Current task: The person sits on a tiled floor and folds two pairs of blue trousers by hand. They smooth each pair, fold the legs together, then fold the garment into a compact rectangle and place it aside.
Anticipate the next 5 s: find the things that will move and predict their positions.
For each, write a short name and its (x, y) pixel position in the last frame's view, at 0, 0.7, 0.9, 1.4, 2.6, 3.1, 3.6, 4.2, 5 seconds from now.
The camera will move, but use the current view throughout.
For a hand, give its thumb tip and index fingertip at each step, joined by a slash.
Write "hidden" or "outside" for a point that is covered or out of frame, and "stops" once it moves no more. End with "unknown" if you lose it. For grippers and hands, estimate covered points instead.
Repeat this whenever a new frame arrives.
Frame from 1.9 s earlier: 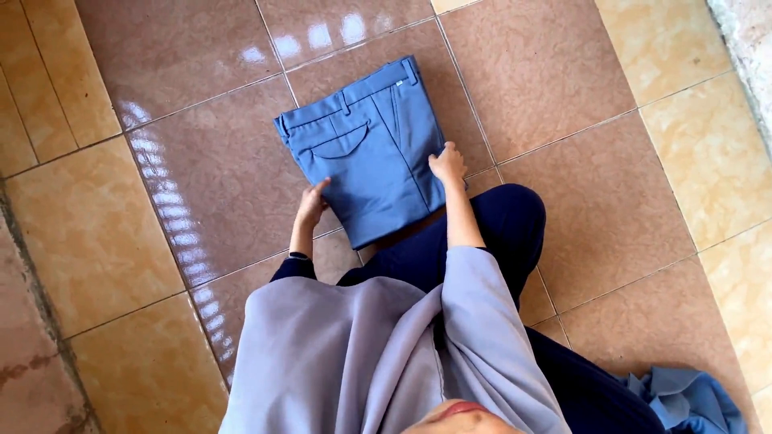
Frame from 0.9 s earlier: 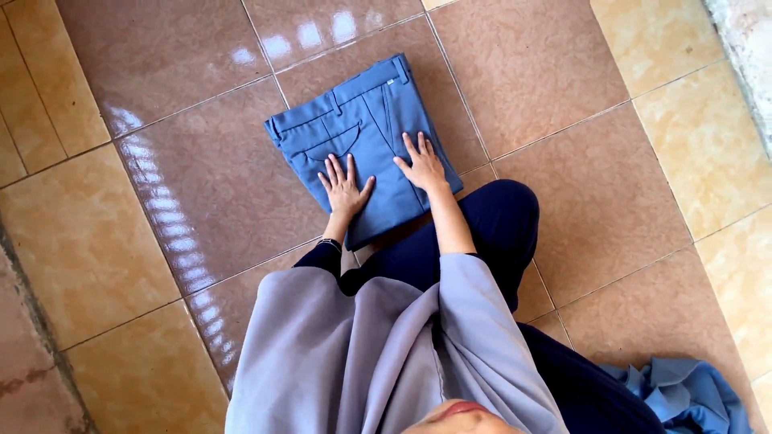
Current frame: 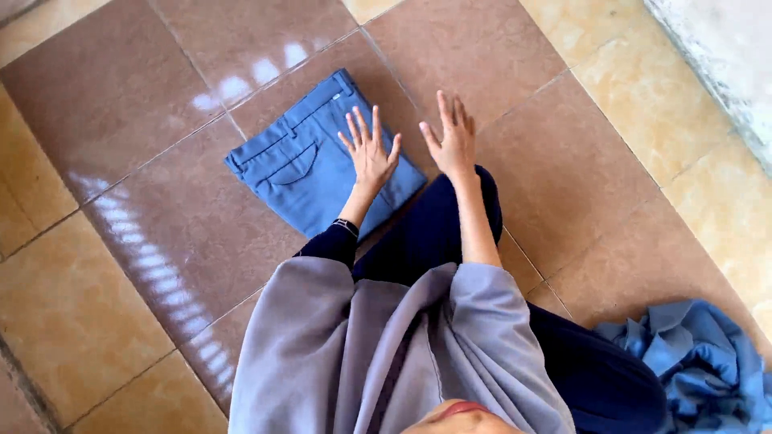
blue trousers: hidden hidden hidden hidden outside outside outside outside (681, 222)
left hand: (400, 137)/(375, 107) (627, 217)/(635, 175) (684, 284)/(703, 245) outside outside outside outside (692, 387)/(736, 358) (629, 231)/(670, 185)
right hand: (422, 123)/(439, 89) (644, 235)/(691, 229) (697, 305)/(748, 312) outside outside outside outside outside (697, 271)/(691, 269)

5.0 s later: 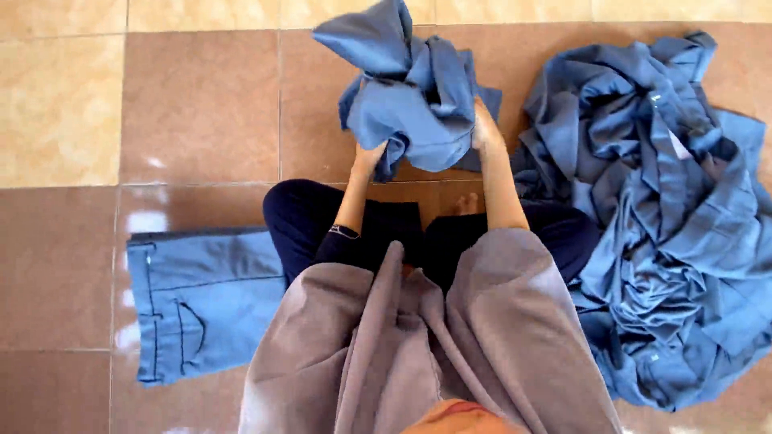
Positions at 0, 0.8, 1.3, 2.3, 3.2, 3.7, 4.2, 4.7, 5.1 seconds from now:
blue trousers: (413, 96) (409, 99) (421, 109) (411, 106) (409, 109) (391, 113) (392, 113) (399, 107) (369, 117)
left hand: (395, 140)/(368, 91) (395, 163)/(398, 133) (362, 146)/(331, 150) (366, 137)/(352, 126) (349, 141)/(334, 122) (320, 124)/(321, 86) (392, 143)/(381, 96) (361, 116)/(390, 108) (312, 108)/(343, 101)
right hand: (464, 111)/(466, 108) (394, 151)/(400, 129) (481, 127)/(482, 118) (372, 170)/(378, 144) (476, 136)/(472, 106) (431, 155)/(411, 134) (386, 117)/(377, 110) (396, 133)/(385, 97) (396, 148)/(392, 105)

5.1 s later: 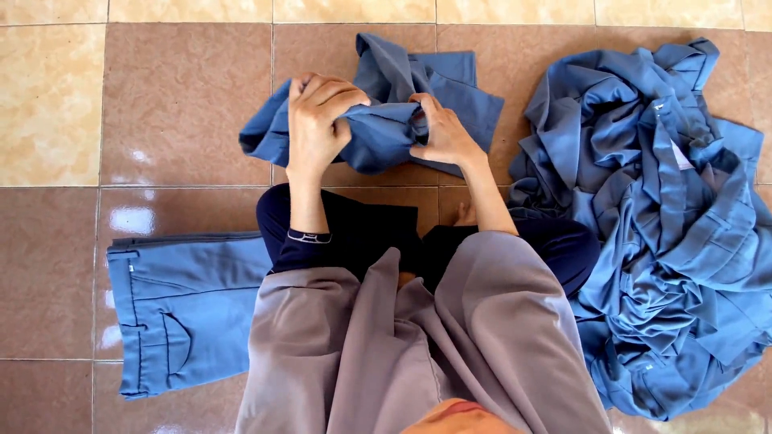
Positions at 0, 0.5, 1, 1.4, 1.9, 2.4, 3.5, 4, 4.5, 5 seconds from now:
blue trousers: (388, 118) (385, 124) (427, 100) (420, 118) (417, 117) (413, 115) (404, 134) (349, 124) (353, 130) (354, 138)
left hand: (331, 109)/(365, 102) (325, 111)/(358, 106) (304, 82)/(330, 79) (337, 148)/(337, 126) (411, 168)/(415, 155) (389, 152)/(390, 149) (327, 129)/(330, 123) (235, 45)/(246, 35) (203, 59)/(208, 44) (217, 64)/(221, 51)
right hand: (412, 151)/(409, 105) (414, 151)/(413, 121) (536, 88)/(534, 69) (444, 163)/(441, 155) (430, 163)/(434, 154) (417, 167)/(423, 154) (464, 147)/(473, 156) (449, 173)/(442, 162) (504, 139)/(501, 136) (457, 175)/(467, 153)

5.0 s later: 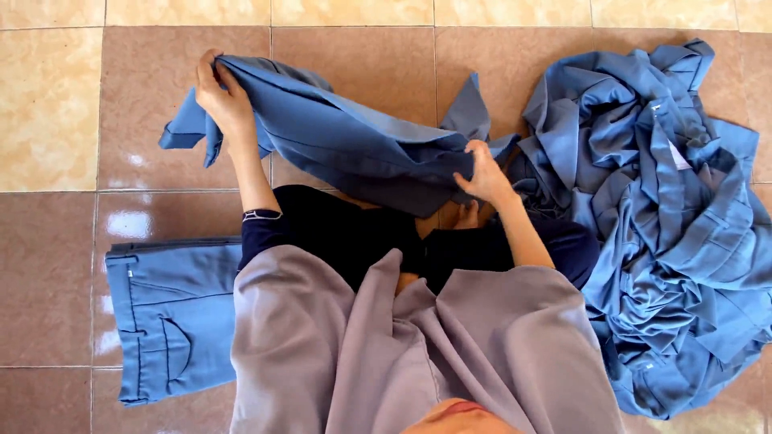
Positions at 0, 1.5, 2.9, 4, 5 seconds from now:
blue trousers: (352, 137) (355, 128) (401, 119) (309, 120) (296, 121)
left hand: (214, 63)/(219, 50) (214, 75)/(218, 63) (312, 147)/(301, 136) (369, 165)/(351, 134) (358, 173)/(355, 163)
right hand: (455, 173)/(465, 151) (497, 119)/(488, 110) (499, 168)/(498, 164) (462, 175)/(459, 153) (476, 151)/(488, 138)

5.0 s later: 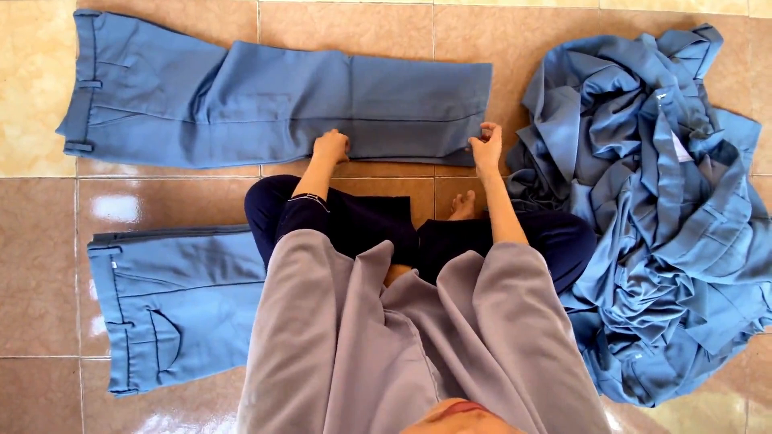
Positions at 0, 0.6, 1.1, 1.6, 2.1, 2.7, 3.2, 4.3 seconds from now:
blue trousers: (283, 105) (278, 101) (277, 103) (334, 102) (308, 102) (309, 104) (325, 103) (316, 111)
left hand: (349, 161)/(345, 150) (336, 150)/(330, 146) (335, 148)/(335, 148) (345, 156)/(335, 127) (345, 162)/(325, 125) (342, 155)/(323, 125) (349, 151)/(340, 135) (354, 105)/(365, 121)
right hand: (470, 139)/(482, 126) (465, 155)/(480, 143) (466, 156)/(479, 150) (554, 124)/(560, 119) (440, 159)/(438, 140) (440, 168)/(441, 134) (459, 146)/(457, 146) (395, 146)/(387, 116)

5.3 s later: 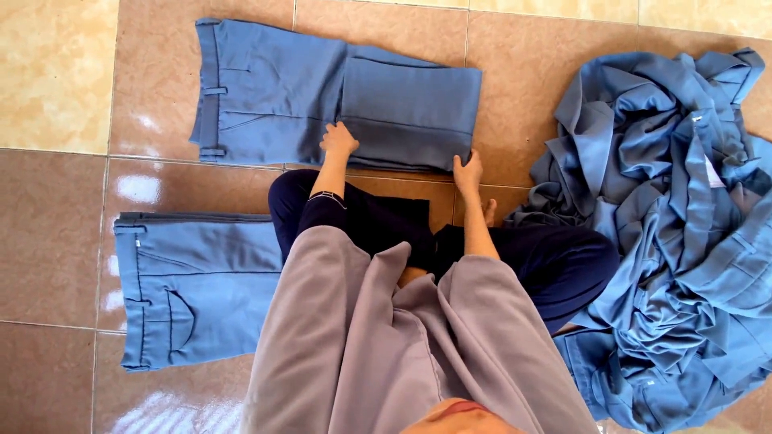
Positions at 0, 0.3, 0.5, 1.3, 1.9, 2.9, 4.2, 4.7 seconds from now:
blue trousers: (338, 104) (352, 102) (391, 105) (422, 111) (429, 112) (449, 113) (406, 116) (388, 113)
left hand: (350, 143)/(340, 126) (360, 144)/(345, 118) (360, 135)/(347, 114) (357, 125)/(341, 108) (299, 112)/(297, 104) (321, 151)/(309, 141) (387, 129)/(384, 121) (340, 123)/(318, 109)
right hand: (455, 155)/(470, 148) (485, 139)/(491, 137) (523, 149)/(530, 150) (557, 136)/(575, 139) (546, 149)/(554, 158) (586, 124)/(595, 124) (386, 173)/(385, 153) (440, 155)/(450, 134)

